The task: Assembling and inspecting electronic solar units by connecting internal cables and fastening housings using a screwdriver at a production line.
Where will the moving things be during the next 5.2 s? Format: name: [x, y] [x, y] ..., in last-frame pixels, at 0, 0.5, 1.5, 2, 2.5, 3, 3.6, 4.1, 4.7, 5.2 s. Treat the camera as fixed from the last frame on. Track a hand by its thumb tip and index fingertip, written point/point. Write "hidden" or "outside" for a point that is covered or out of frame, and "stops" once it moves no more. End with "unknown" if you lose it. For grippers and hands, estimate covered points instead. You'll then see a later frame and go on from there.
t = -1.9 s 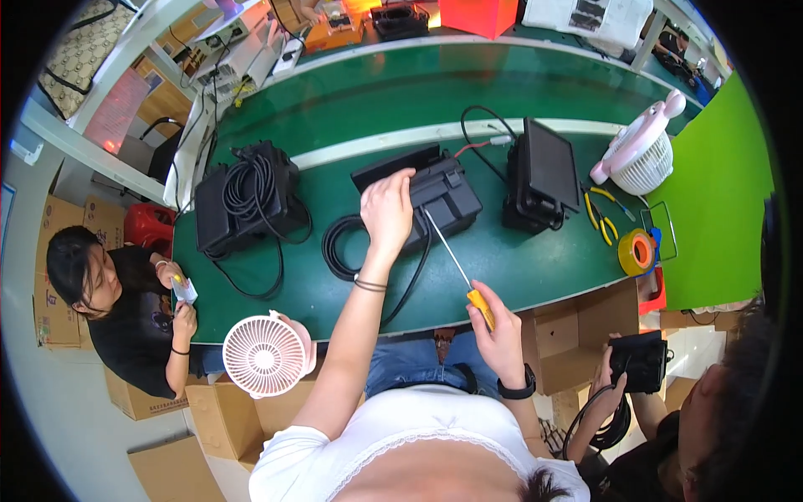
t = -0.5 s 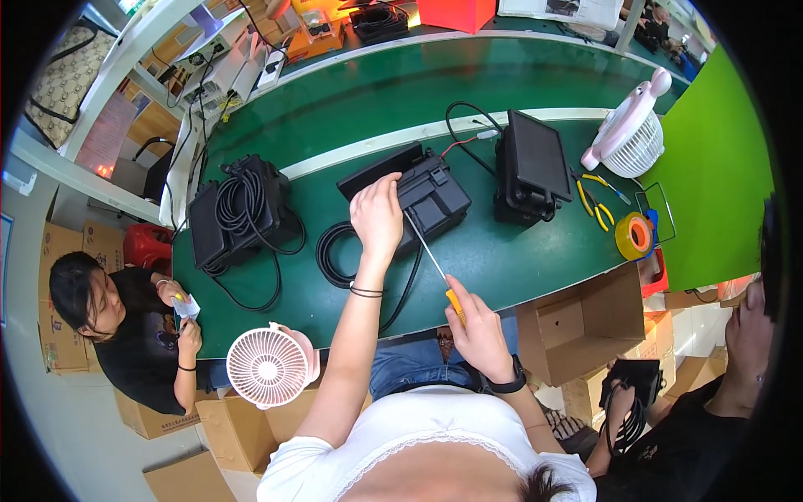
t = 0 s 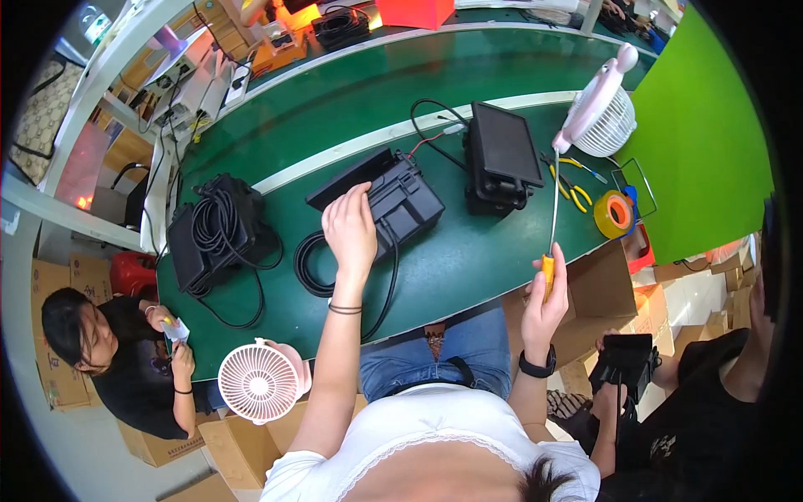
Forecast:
yellow-handled screwdriver: [551, 251] [535, 228] [528, 232] stops
black solar unit: [386, 203] [417, 242] [423, 241] [420, 244] [427, 245] [425, 253] [425, 243] [399, 235] [400, 223] [392, 231]
coiled black cable: [321, 264] [321, 264] [304, 256] [314, 230] [424, 223] [430, 233] [398, 211] [304, 246] [325, 249] [319, 258]
left hand: [365, 194]/[368, 186] [429, 291]/[440, 268] [314, 271]/[301, 257] [277, 262]/[299, 238] [352, 223]/[390, 207] [377, 236]/[405, 223] [357, 225]/[369, 202] [326, 262]/[297, 240] [346, 269]/[320, 244] [334, 274]/[312, 250]
right hand: [539, 274]/[553, 246] [535, 238]/[545, 220] [475, 249]/[475, 223] [470, 258]/[471, 232] [467, 259]/[473, 232] [472, 268]/[478, 236] [464, 242]/[473, 213] [447, 214]/[447, 185] [432, 226]/[456, 191] [434, 268]/[461, 213]

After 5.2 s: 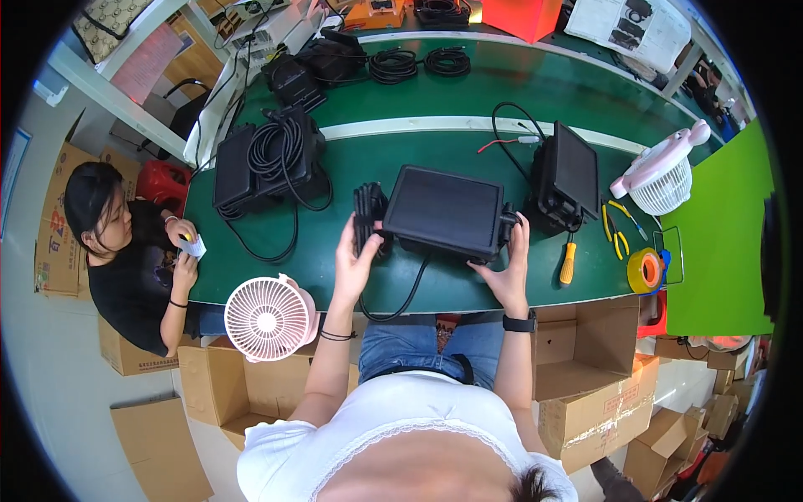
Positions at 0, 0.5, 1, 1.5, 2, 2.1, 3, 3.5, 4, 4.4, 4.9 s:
black solar unit: [444, 213] [452, 223] [449, 221] [436, 200] [437, 203] [437, 203] [437, 203] [437, 203] [434, 200] [438, 200] [424, 191]
coiled black cable: [368, 216] [387, 179] [471, 210] [437, 179] [441, 183] [441, 183] [441, 183] [441, 183] [439, 182] [445, 180] [424, 176]
left hand: [378, 236]/[363, 207] [405, 220]/[386, 181] [467, 264]/[467, 215] [439, 220]/[433, 192] [442, 230]/[436, 197] [442, 230]/[437, 198] [442, 247]/[450, 214] [397, 249]/[364, 188] [430, 241]/[380, 183] [433, 240]/[382, 184] [428, 234]/[354, 198]
right hand: [472, 262]/[516, 217] [475, 267]/[513, 232] [469, 268]/[498, 233] [467, 253]/[484, 232] [471, 253]/[484, 232] [471, 253]/[484, 232] [479, 247]/[489, 237] [482, 249]/[486, 245] [481, 249]/[483, 246] stops

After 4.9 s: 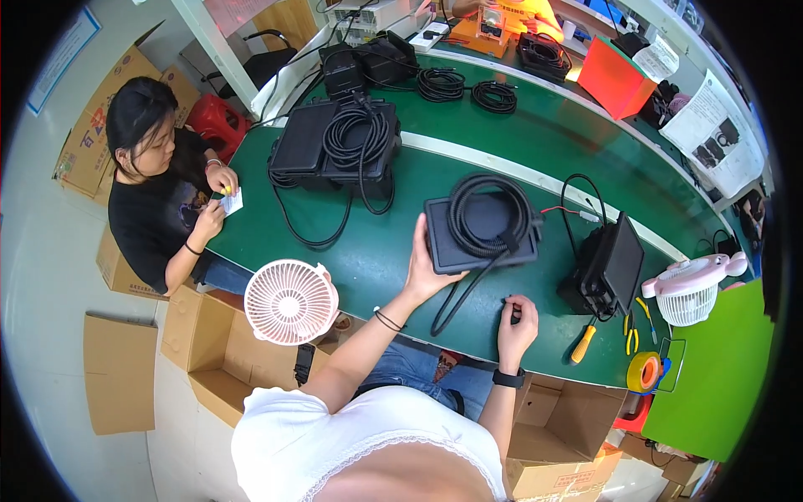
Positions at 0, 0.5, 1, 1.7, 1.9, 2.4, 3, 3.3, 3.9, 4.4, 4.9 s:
black solar unit: [482, 231] [438, 198] [438, 197] [419, 177] stops
coiled black cable: [488, 217] [419, 175] [420, 176] [418, 159] stops
coiled black cable: [440, 84] [440, 84] [440, 84] [440, 84] [440, 84] [440, 84] [440, 84] [440, 84] [480, 61] [475, 44] [469, 78]
left hand: [470, 272]/[415, 212] [443, 243]/[376, 207] [441, 245]/[377, 208] [437, 218]/[376, 192] [432, 217]/[368, 193] [424, 128]/[400, 89] [391, 81]/[395, 58] [374, 97]/[395, 63] [423, 114]/[415, 100] [449, 71]/[439, 64] [429, 119]/[447, 104]

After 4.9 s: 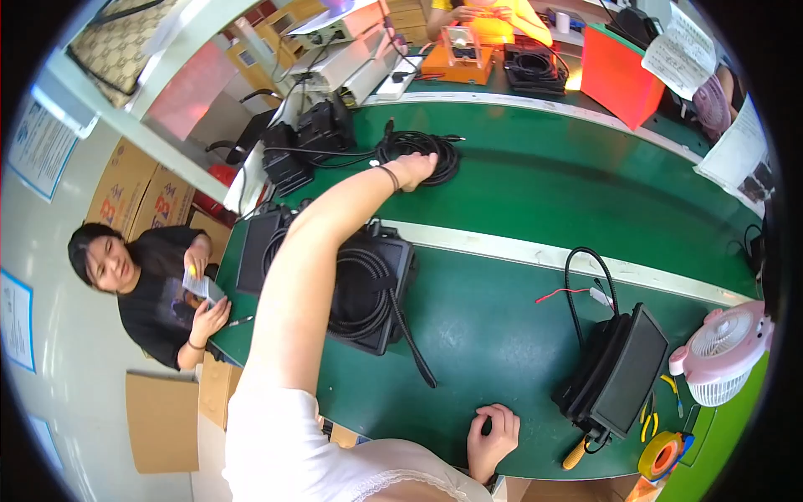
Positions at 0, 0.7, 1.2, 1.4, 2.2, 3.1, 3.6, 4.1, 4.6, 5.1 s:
coiled black cable: [406, 156] [588, 207] [546, 445] [508, 466] [494, 389] [492, 397] stops
coiled black cable: [434, 159] [612, 225] [592, 452] [559, 470] [523, 387] stops
black solar unit: [285, 157] [340, 189] [382, 194] [387, 198] stops
black solar unit: [325, 128] [314, 163] [337, 192] [345, 177] stops
left hand: [405, 185]/[424, 161] [613, 223]/[613, 177] [567, 405]/[580, 323] [531, 432]/[552, 354] [505, 408]/[518, 372] [502, 421]/[506, 397] [482, 430]/[509, 399] [492, 419]/[512, 397] stops
right hand: [485, 415]/[484, 413] [504, 403]/[503, 400] [520, 408]/[553, 386] [504, 411]/[549, 384] [505, 423]/[512, 411] [505, 427]/[514, 414] [509, 422]/[519, 410] [508, 422]/[515, 411] [507, 421]/[514, 410] [512, 417]/[520, 404]

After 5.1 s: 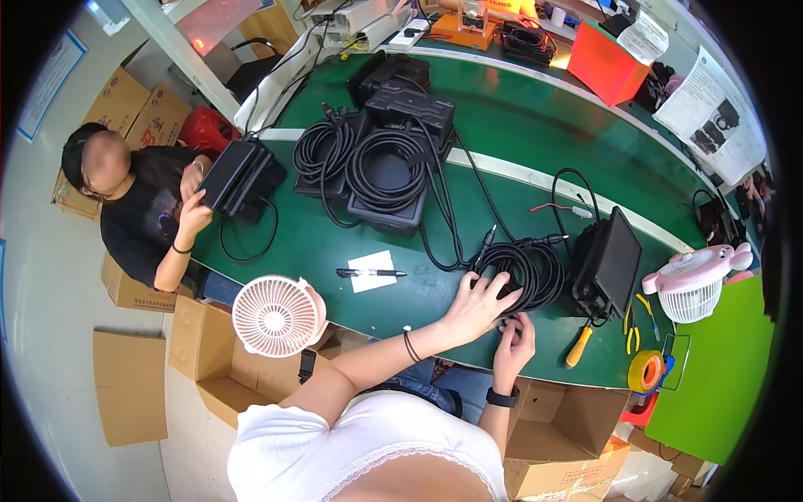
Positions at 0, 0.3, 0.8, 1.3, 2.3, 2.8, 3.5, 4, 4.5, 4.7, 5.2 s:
black solar unit: [390, 183] [390, 183] [390, 183] [364, 170] [307, 165] stops
coiled black cable: [386, 169] [386, 169] [386, 169] [357, 163] [298, 155] stops
coiled black cable: [514, 275] [514, 275] [514, 275] [514, 275] [514, 275] [503, 272] [480, 231] [468, 241] stops
coiled black cable: [536, 271] [536, 271] [536, 271] [536, 271] [536, 271] [519, 264] [492, 226] [480, 250] stops
left hand: [495, 319]/[514, 290] [502, 322]/[514, 288] [421, 220]/[386, 188] [390, 200]/[347, 179] [403, 224]/[392, 208] [480, 320]/[488, 292] [478, 268]/[482, 239] [459, 291]/[461, 254] [458, 293]/[461, 257] [456, 291]/[459, 256] [463, 290]/[467, 254]
right hand: [512, 323]/[519, 310] [510, 325]/[516, 311] [509, 322]/[507, 317] [511, 323]/[507, 317] [488, 309]/[537, 291] [532, 287]/[540, 270] [480, 291]/[485, 270] [479, 305]/[474, 301] [475, 310]/[470, 306] [474, 308]/[469, 305] [482, 304]/[477, 300]

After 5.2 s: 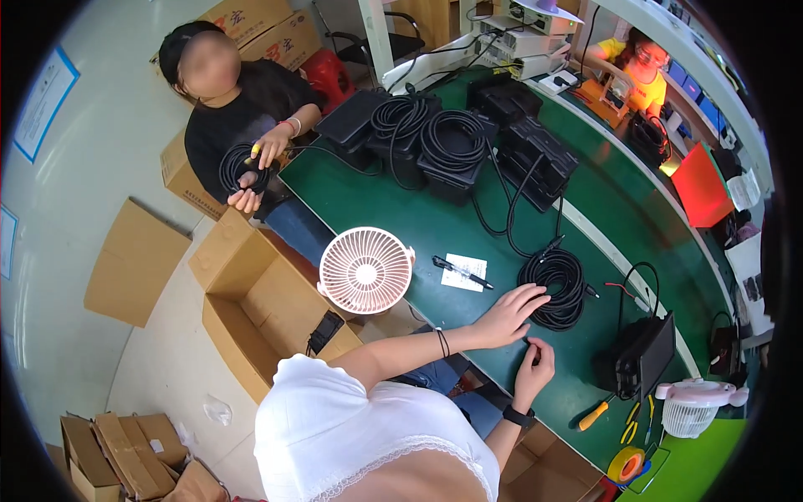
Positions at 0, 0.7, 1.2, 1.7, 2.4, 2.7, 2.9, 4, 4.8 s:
coiled black cable: [453, 139] [453, 139] [453, 139] [453, 139] [453, 139] [450, 135] [463, 129] [549, 256] [514, 297]
coiled black cable: [551, 285] [551, 285] [551, 285] [555, 284] [547, 256] stops
left hand: [527, 326]/[547, 296] [527, 320]/[538, 293] [528, 318]/[540, 311] [537, 318]/[543, 311] [506, 173]/[506, 160] [487, 154]/[472, 119] [489, 147]/[463, 113] [531, 277]/[541, 246] [524, 302]/[531, 268]
right hand: [535, 345]/[533, 340] [533, 344]/[531, 339] [558, 337]/[562, 324] [564, 300]/[569, 282] [544, 335]/[547, 325] [543, 335]/[546, 324] [543, 336]/[546, 325] [547, 289]/[563, 280] [533, 299]/[540, 286]

